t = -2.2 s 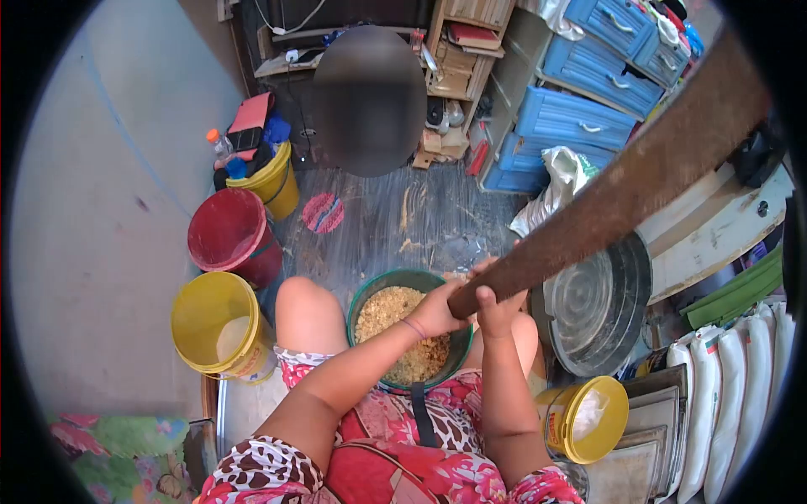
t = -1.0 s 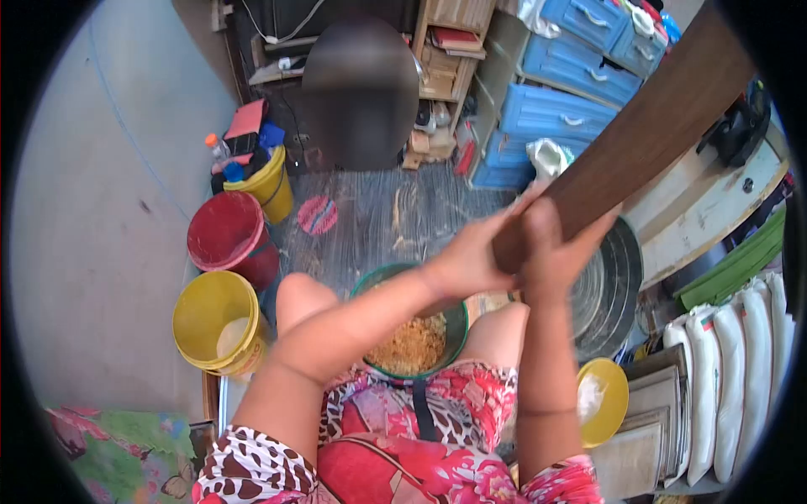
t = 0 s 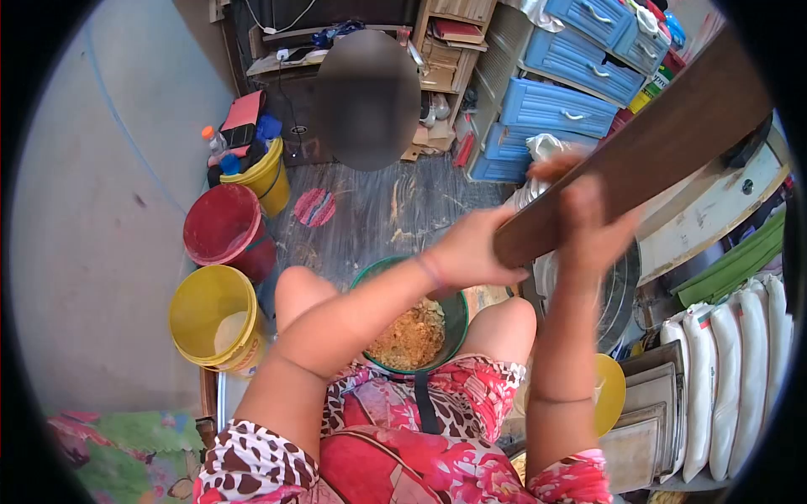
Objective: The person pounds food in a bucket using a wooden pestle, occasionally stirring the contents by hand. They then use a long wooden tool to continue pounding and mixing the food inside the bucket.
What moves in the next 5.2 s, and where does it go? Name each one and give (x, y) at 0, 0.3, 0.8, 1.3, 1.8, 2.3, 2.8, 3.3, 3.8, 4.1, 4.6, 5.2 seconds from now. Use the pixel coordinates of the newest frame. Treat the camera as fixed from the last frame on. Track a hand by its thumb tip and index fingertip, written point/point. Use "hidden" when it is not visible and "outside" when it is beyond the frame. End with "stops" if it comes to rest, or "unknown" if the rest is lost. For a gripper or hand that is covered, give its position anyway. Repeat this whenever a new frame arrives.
long wooden pestle: (612, 183) (612, 136) (594, 172) (587, 172) (595, 177) (590, 165) (588, 184) (583, 165) (577, 161) (582, 151) (564, 174) (578, 161)
left hand: (524, 274)/(525, 228) (616, 188)/(597, 112) (464, 302)/(461, 274) (720, 122)/(693, 100) (471, 300)/(473, 264) (688, 134)/(671, 109) (463, 301)/(467, 269) (687, 121)/(674, 120) (470, 294)/(473, 254) (545, 243)/(541, 188) (472, 299)/(474, 261) (574, 231)/(560, 171)

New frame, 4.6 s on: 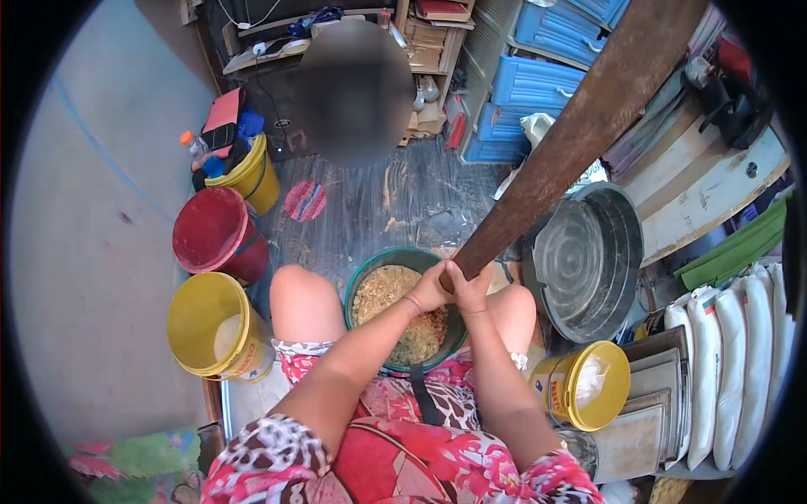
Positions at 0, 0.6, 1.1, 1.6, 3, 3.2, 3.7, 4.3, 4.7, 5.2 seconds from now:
long wooden pestle: (561, 157) (577, 153) (575, 160) (615, 213) (592, 162) (580, 176) (576, 273) (615, 201) (533, 150) (437, 156)
left hand: (467, 292)/(468, 252) (573, 231)/(557, 161) (437, 315)/(435, 283) (374, 284)/(363, 255) (354, 284)/(357, 256) (353, 282)/(358, 256) (350, 281)/(355, 255) (352, 283)/(357, 257) (447, 275)/(424, 219) (465, 266)/(453, 240)
right hand: (446, 261)/(468, 241) (607, 54)/(634, 47) (454, 254)/(485, 234) (597, 247)/(600, 172) unknown

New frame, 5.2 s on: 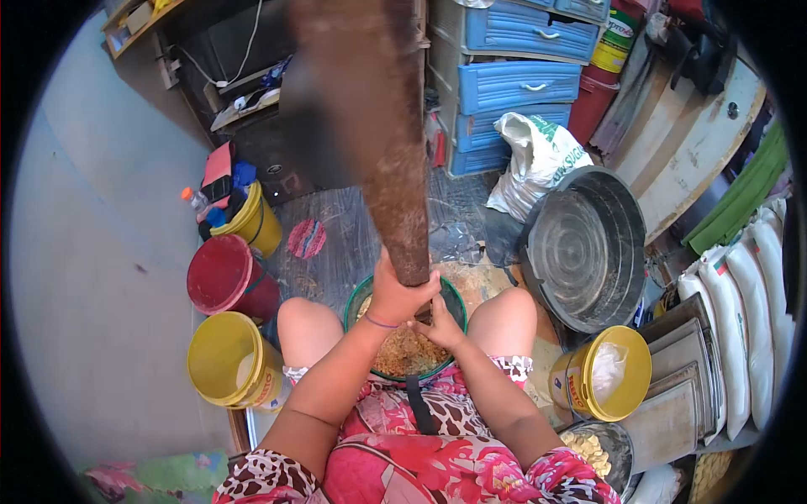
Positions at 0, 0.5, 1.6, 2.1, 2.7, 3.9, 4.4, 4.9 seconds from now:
long wooden pestle: (388, 176) (362, 163) (462, 168) (461, 155) (491, 132) (491, 157) (496, 175) (468, 232)
left hand: (434, 272)/(418, 249) (338, 49)/(379, 52) (555, 126)/(562, 99) (444, 287)/(444, 262) (389, 445)/(422, 432) (376, 463)/(401, 462) (431, 465)/(435, 436) outside
right hand: (409, 322)/(428, 283) (446, 286)/(472, 259) unknown

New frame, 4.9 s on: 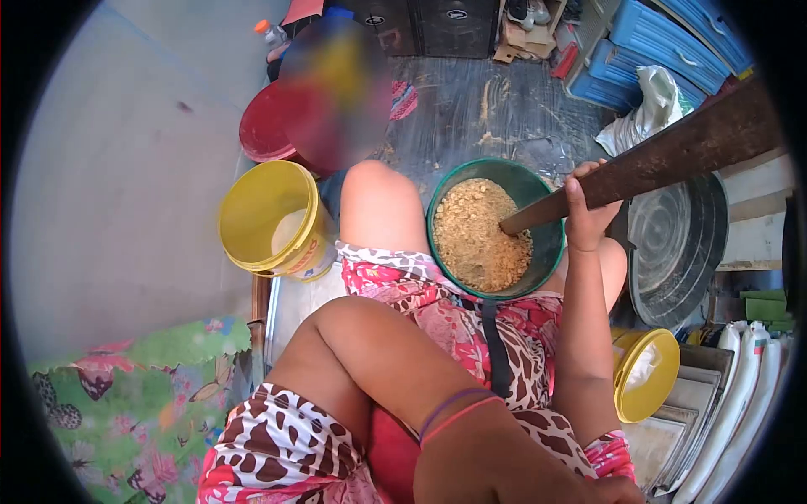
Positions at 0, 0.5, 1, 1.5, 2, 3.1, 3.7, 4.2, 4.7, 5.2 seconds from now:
long wooden pestle: (637, 173) (641, 148) (649, 104) (752, 160) (751, 145) hidden (706, 119) hidden (699, 135) (706, 147)
left hand: outside outside outside (504, 228)/(512, 197) (492, 182)/(488, 164) unknown
right hand: (562, 178)/(592, 159) (549, 171)/(579, 160) (542, 180)/(578, 154) (635, 196)/(670, 140) unknown

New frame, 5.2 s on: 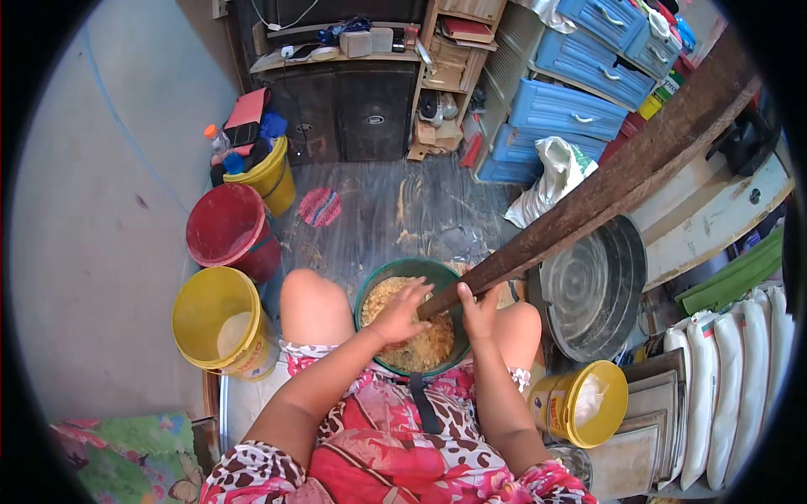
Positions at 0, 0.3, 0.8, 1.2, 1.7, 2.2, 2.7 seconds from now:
long wooden pestle: (586, 202) (601, 200) (588, 372) (565, 391) (548, 395) (557, 372) (557, 368)
left hand: (426, 322)/(429, 284) (479, 305)/(481, 275) (501, 365)/(506, 328) (474, 384)/(478, 349) (504, 388)/(519, 350) (467, 362)/(469, 332) (481, 363)/(480, 332)
right hand: (459, 283)/(485, 264) (471, 297)/(502, 269) (541, 353)/(594, 322) (521, 407)/(577, 339) (579, 449)/(633, 375) (510, 374)/(542, 334) (577, 405)/(617, 335)

